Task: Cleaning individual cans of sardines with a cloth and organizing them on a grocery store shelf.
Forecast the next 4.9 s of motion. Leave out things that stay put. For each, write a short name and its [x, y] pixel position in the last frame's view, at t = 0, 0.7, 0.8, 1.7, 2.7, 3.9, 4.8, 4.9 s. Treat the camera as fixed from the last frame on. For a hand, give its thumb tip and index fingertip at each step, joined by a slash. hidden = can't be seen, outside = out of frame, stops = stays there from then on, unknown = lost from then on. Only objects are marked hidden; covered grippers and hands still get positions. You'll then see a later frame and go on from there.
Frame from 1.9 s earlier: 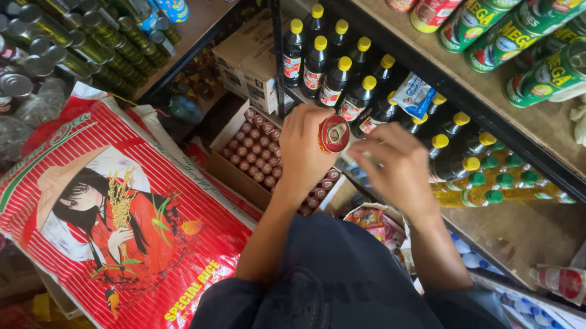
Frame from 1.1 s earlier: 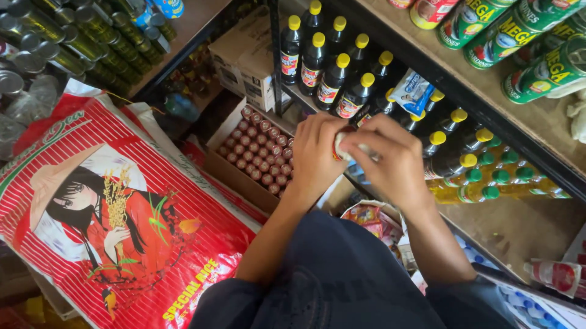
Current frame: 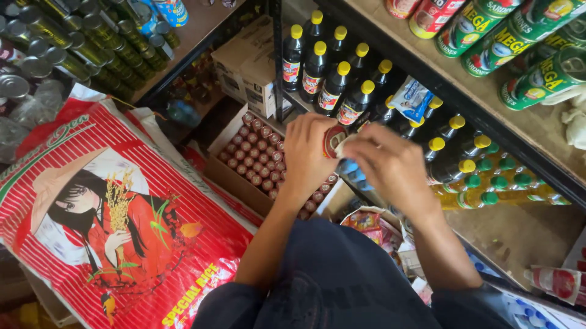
red sardine can: [333, 143] [336, 144] [339, 145] [325, 135] [318, 141] [344, 141] outside outside
small white cloth: [343, 148] [351, 142] [352, 141] [373, 128] [328, 156] [353, 153] outside outside
left hand: [350, 137]/[335, 124] [348, 136]/[343, 124] [350, 140]/[346, 126] [333, 121]/[308, 106] [297, 120]/[319, 124] [330, 115]/[349, 125] outside outside
right hand: [351, 152]/[348, 152] [350, 149]/[342, 150] [352, 144]/[345, 146] [364, 130]/[364, 119] [347, 160]/[333, 159] [359, 157]/[354, 160] outside outside

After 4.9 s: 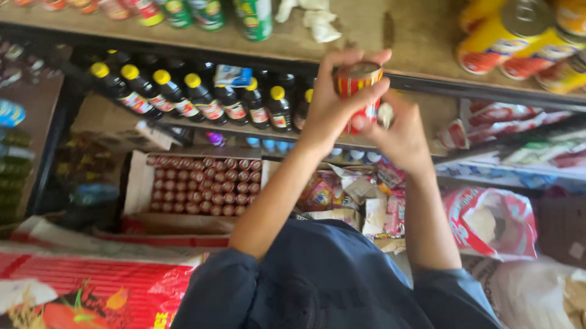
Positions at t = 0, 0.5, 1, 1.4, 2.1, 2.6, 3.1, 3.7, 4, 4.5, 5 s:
red sardine can: [359, 95] outside outside outside outside hidden hidden hidden hidden hidden hidden
red sardine can: hidden hidden hidden hidden hidden hidden hidden hidden hidden [174, 172] [194, 149]
small white cloth: [385, 114] outside outside outside outside [226, 81] [196, 153] [250, 146] [273, 147] [205, 144] [196, 135]
left hand: [382, 93]/[360, 59] [375, 8]/outside outside [379, 7]/outside [356, 2]/outside [236, 99]/[217, 89] [181, 177]/[177, 179] [182, 181]/[186, 183] [194, 185]/[192, 184] [181, 174]/[163, 175] [176, 150]/[182, 143]
right hand: [354, 122]/[361, 108] outside outside outside outside [230, 87]/[214, 71] [198, 154]/[193, 144] [254, 146]/[249, 138] [278, 148]/[270, 140] [209, 144]/[202, 131] [207, 172]/[195, 153]

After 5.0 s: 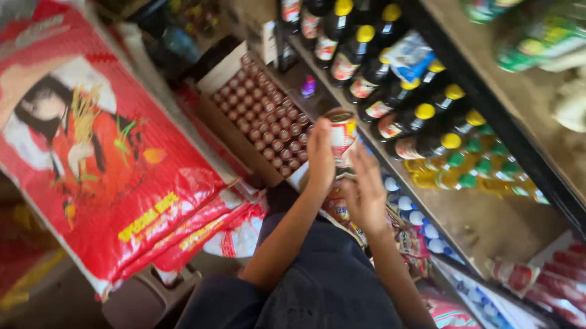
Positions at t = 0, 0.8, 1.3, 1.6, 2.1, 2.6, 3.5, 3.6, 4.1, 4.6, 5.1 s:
red sardine can: [341, 139] [370, 123] [324, 82] [292, 68] [287, 69] [295, 75] [307, 80] [306, 75] [301, 66] stops
small white cloth: [346, 123] [392, 114] [330, 47] [288, 79] [285, 57] [302, 47] [312, 48] [319, 49] [306, 78] [303, 78] [305, 84]
left hand: [327, 127]/[335, 123] [366, 98]/[372, 87] [324, 67]/[338, 66] [285, 47]/[295, 50] [281, 59]/[293, 58] [291, 51]/[309, 54] [305, 62]/[322, 64] [303, 54]/[326, 55] [293, 42]/[309, 40] [289, 44]/[297, 47] [286, 43]/[301, 47]
right hand: [341, 177]/[349, 152] [388, 116]/[393, 95] [322, 78]/[339, 32] [280, 106]/[295, 64] [282, 82]/[294, 39] [296, 78]/[313, 33] [297, 83]/[324, 31] [300, 87]/[331, 34] [288, 117]/[309, 65] [284, 122]/[300, 73] [292, 113]/[298, 72]

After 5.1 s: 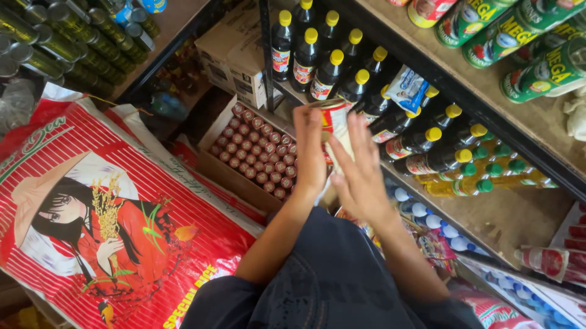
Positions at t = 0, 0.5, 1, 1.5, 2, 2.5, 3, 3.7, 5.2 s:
red sardine can: [331, 131] [340, 138] [341, 139] [337, 145] [336, 138] [339, 138] [329, 125] [346, 146] [331, 112]
small white cloth: [340, 146] [344, 141] [347, 129] [344, 117] [349, 114] [345, 135] [337, 155] [354, 121] [335, 141]
left hand: [315, 113]/[323, 107] [327, 120]/[332, 113] [329, 122]/[340, 119] [328, 122]/[336, 120] [335, 117]/[340, 103] [329, 118]/[333, 114] [314, 113]/[326, 103] [335, 123]/[347, 113] [312, 95]/[321, 88]
right hand: [332, 178]/[329, 136] [338, 167]/[332, 131] [336, 153]/[334, 114] [347, 138]/[353, 90] [347, 136]/[358, 92] [344, 150]/[347, 143] [328, 165]/[334, 155] [346, 125]/[356, 115] [334, 151]/[333, 142]

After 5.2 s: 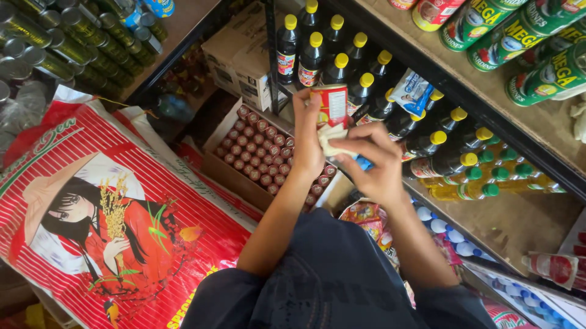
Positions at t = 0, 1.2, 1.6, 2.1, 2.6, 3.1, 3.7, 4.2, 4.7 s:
red sardine can: [331, 114] [334, 122] [339, 130] [331, 126] [334, 126] [347, 136] [347, 146] [340, 134] [347, 142]
small white cloth: [335, 143] [343, 140] [342, 130] [344, 145] [340, 154] [353, 129] [357, 123] [343, 157] [372, 134]
left hand: [313, 97]/[322, 90] [317, 100]/[330, 91] [318, 106]/[338, 102] [317, 107]/[328, 101] [317, 108]/[333, 99] [330, 115]/[343, 110] [330, 115]/[355, 119] [323, 109]/[341, 106] [374, 157]/[358, 111]
right hand: [335, 152]/[333, 143] [345, 150]/[345, 139] [357, 136]/[342, 134] [359, 154]/[344, 152] [362, 155]/[337, 158] [373, 136]/[353, 137] [378, 136]/[353, 126] [367, 162]/[338, 159] [377, 139]/[378, 126]

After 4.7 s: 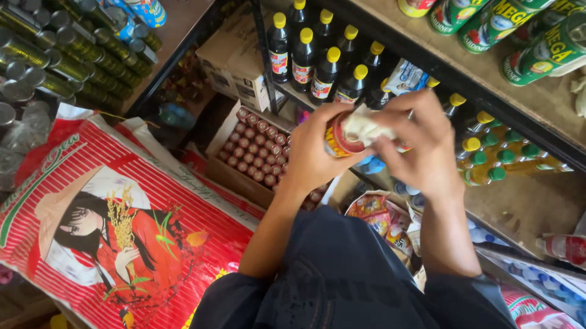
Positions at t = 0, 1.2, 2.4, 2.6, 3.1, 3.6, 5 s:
small white cloth: [367, 126] [336, 152] [352, 161] [350, 162] [348, 157] [350, 145] [357, 143]
left hand: [372, 148]/[351, 104] [361, 143]/[350, 117] [371, 150]/[349, 121] [373, 155]/[347, 121] [371, 153]/[350, 127] [364, 142]/[345, 116] [364, 143]/[347, 117]
right hand: [372, 130]/[372, 117] [347, 167]/[338, 155] [362, 165]/[356, 153] [361, 169]/[351, 156] [360, 168]/[351, 150] [364, 154]/[359, 127] [369, 147]/[362, 128]

